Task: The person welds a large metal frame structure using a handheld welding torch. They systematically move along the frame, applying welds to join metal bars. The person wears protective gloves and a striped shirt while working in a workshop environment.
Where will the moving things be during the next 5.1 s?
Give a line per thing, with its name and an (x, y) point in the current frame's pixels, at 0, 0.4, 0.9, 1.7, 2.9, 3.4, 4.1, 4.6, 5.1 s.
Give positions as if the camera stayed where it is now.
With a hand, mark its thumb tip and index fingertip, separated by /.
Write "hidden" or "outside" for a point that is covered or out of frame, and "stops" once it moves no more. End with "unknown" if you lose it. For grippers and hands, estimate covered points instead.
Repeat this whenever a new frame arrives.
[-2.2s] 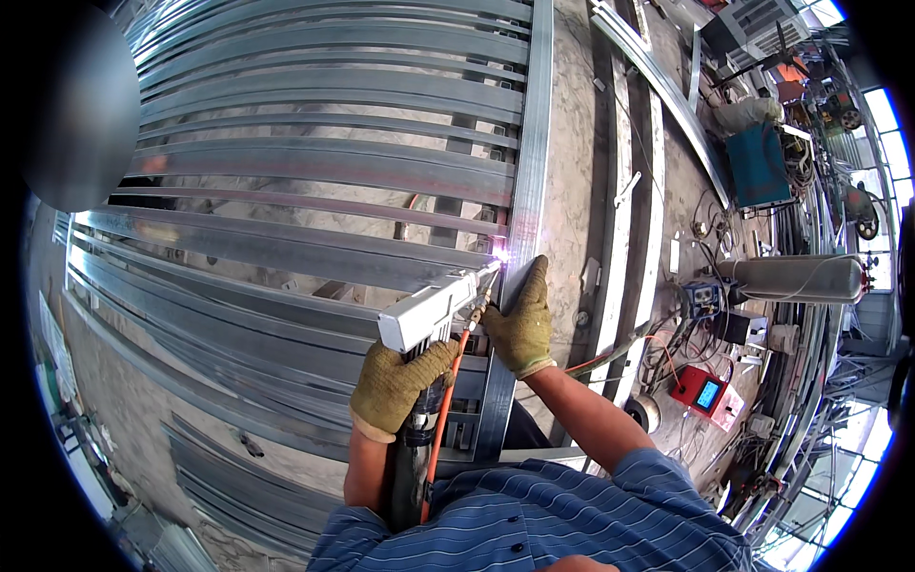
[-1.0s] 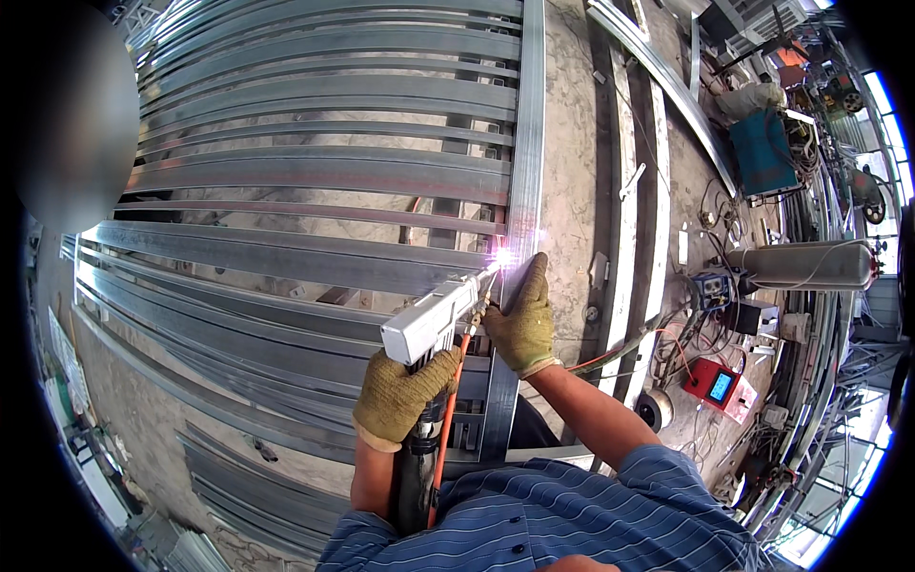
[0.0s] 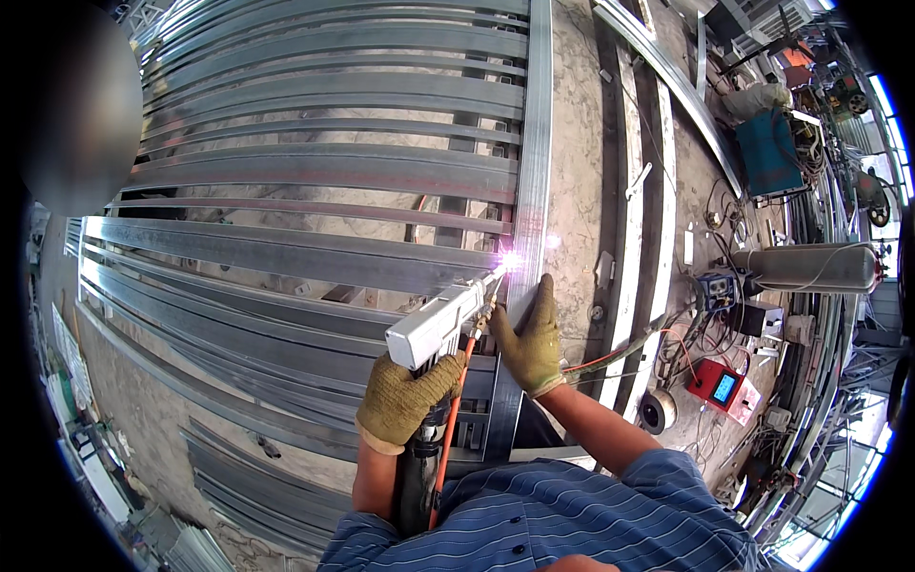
handheld silver welding torch: (433, 330) (434, 332) (435, 336) (435, 340) (434, 346) (434, 349) (434, 353) stops
left hand: (462, 363)/(458, 340) (462, 366)/(458, 341) (460, 369)/(456, 344) (462, 376)/(454, 342) (462, 378)/(457, 355) (463, 381)/(458, 358) (463, 389)/(452, 355) (462, 392)/(452, 357) (462, 390)/(457, 371)
right hand: (495, 315)/(550, 279) (498, 319)/(546, 288) (497, 317)/(544, 285) (497, 318)/(546, 284) (498, 317)/(545, 284) (502, 314)/(541, 282) (514, 314)/(534, 284) stops

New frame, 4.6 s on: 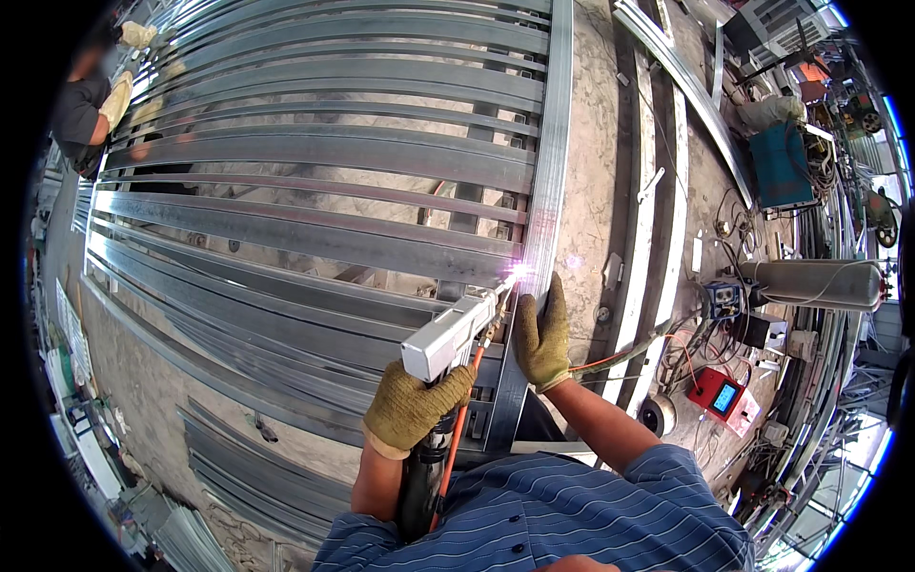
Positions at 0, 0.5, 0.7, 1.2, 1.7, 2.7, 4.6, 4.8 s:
handheld silver welding torch: (443, 340) (444, 344) (444, 345) (444, 347) (444, 350) (443, 355) stops
left hand: (470, 378)/(461, 343) (470, 376)/(466, 357) (471, 378)/(466, 357) (470, 381)/(464, 354) (472, 387)/(463, 354) (470, 389)/(463, 364) stops

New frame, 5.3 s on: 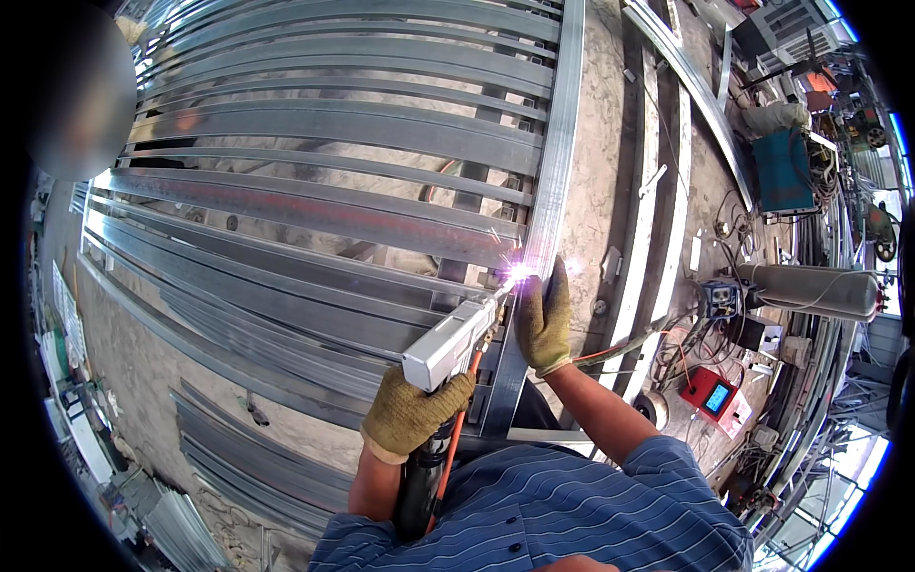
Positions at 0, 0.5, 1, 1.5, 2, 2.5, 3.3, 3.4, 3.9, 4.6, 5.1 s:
handheld silver welding torch: (445, 347) (443, 350) (406, 365) (366, 398) (396, 389) (425, 357) (430, 357) (429, 357) (431, 358) stops
left hand: (471, 383)/(464, 359) (471, 387)/(464, 361) (437, 400)/(434, 372) (398, 431)/(394, 397) (422, 425)/(426, 397) (446, 392)/(451, 366) (453, 394)/(454, 362) (453, 393)/(453, 360) (453, 393)/(454, 362) (455, 396)/(456, 365) (456, 401)/(457, 371)
right hand: (528, 288)/(552, 259) (531, 286)/(549, 259) (509, 302)/(560, 268) (512, 293)/(570, 258) (502, 334)/(557, 310) (497, 345)/(551, 321) stops

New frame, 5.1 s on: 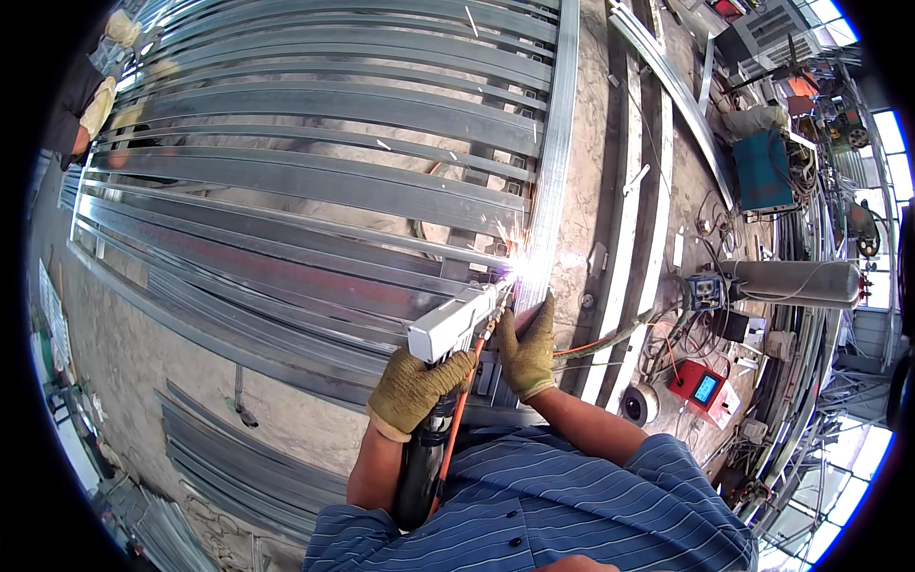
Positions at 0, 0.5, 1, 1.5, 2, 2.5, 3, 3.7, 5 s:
handheld silver welding torch: (448, 327) (436, 341) (384, 351) (391, 359) (434, 357) (438, 353) (437, 352) (439, 354) (442, 358)
left hand: (472, 362)/(470, 335) (463, 370)/(461, 341) (411, 391)/(404, 350) (417, 396)/(413, 359) (458, 389)/(455, 357) (462, 385)/(460, 357) (461, 385)/(459, 357) (464, 388)/(460, 358) (464, 390)/(464, 368)
right hand: (502, 318)/(546, 297) (501, 315)/(548, 294) (495, 333)/(560, 289) stops

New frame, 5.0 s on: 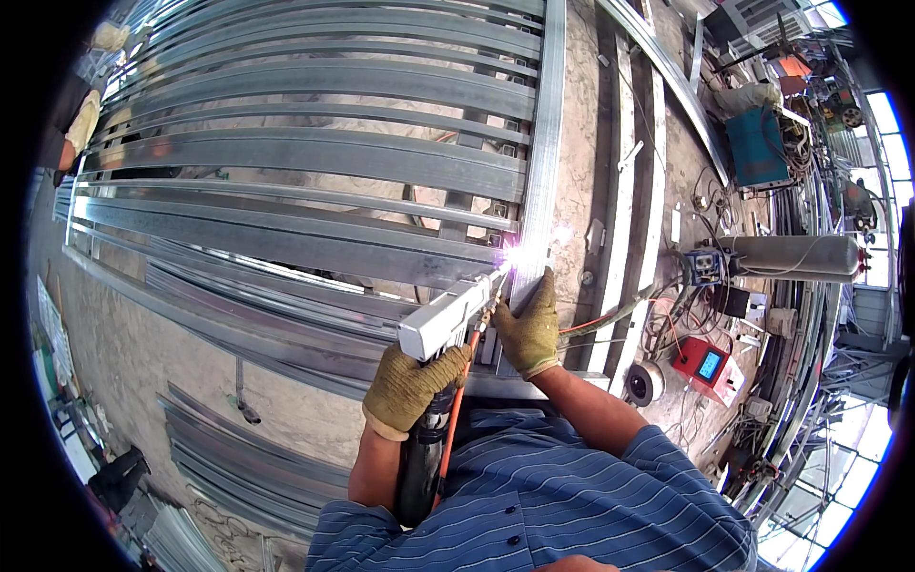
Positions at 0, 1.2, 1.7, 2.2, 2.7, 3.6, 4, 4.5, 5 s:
handheld silver welding torch: (442, 322) (441, 330) (442, 334) (443, 338) (443, 340) (444, 343) (443, 345) stops
left hand: (466, 353)/(465, 332) (468, 362)/(463, 335) (469, 365)/(462, 337) (470, 370)/(463, 340) (470, 372)/(465, 347) (469, 376)/(463, 348) (469, 377)/(466, 355) stops
right hand: (499, 302)/(549, 269) (499, 300)/(548, 267) (531, 286)/(523, 276) (533, 282)/(519, 280) (531, 282)/(519, 279) (531, 282)/(519, 286) (530, 283)/(520, 278) stops

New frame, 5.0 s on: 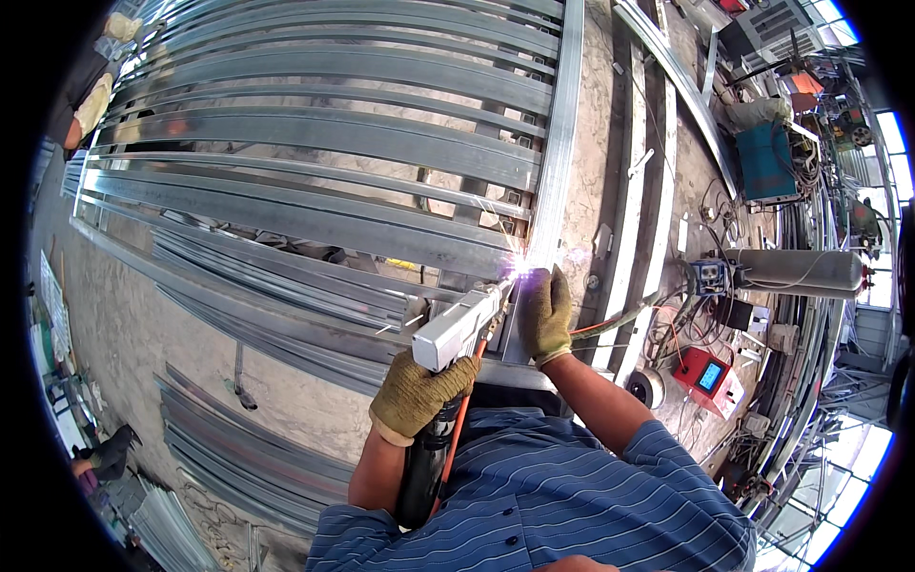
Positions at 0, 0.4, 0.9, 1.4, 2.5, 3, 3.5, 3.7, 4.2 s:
handheld silver welding torch: (452, 333) (452, 335) (452, 339) (451, 343) (451, 350) (452, 352) (454, 355) (453, 351) (467, 351)
left hand: (475, 365)/(471, 345) (475, 366)/(470, 344) (475, 376)/(468, 347) (474, 373)/(470, 355) (475, 382)/(468, 357) (474, 386)/(467, 362) (477, 389)/(468, 366) (475, 387)/(470, 367) (485, 385)/(478, 361)

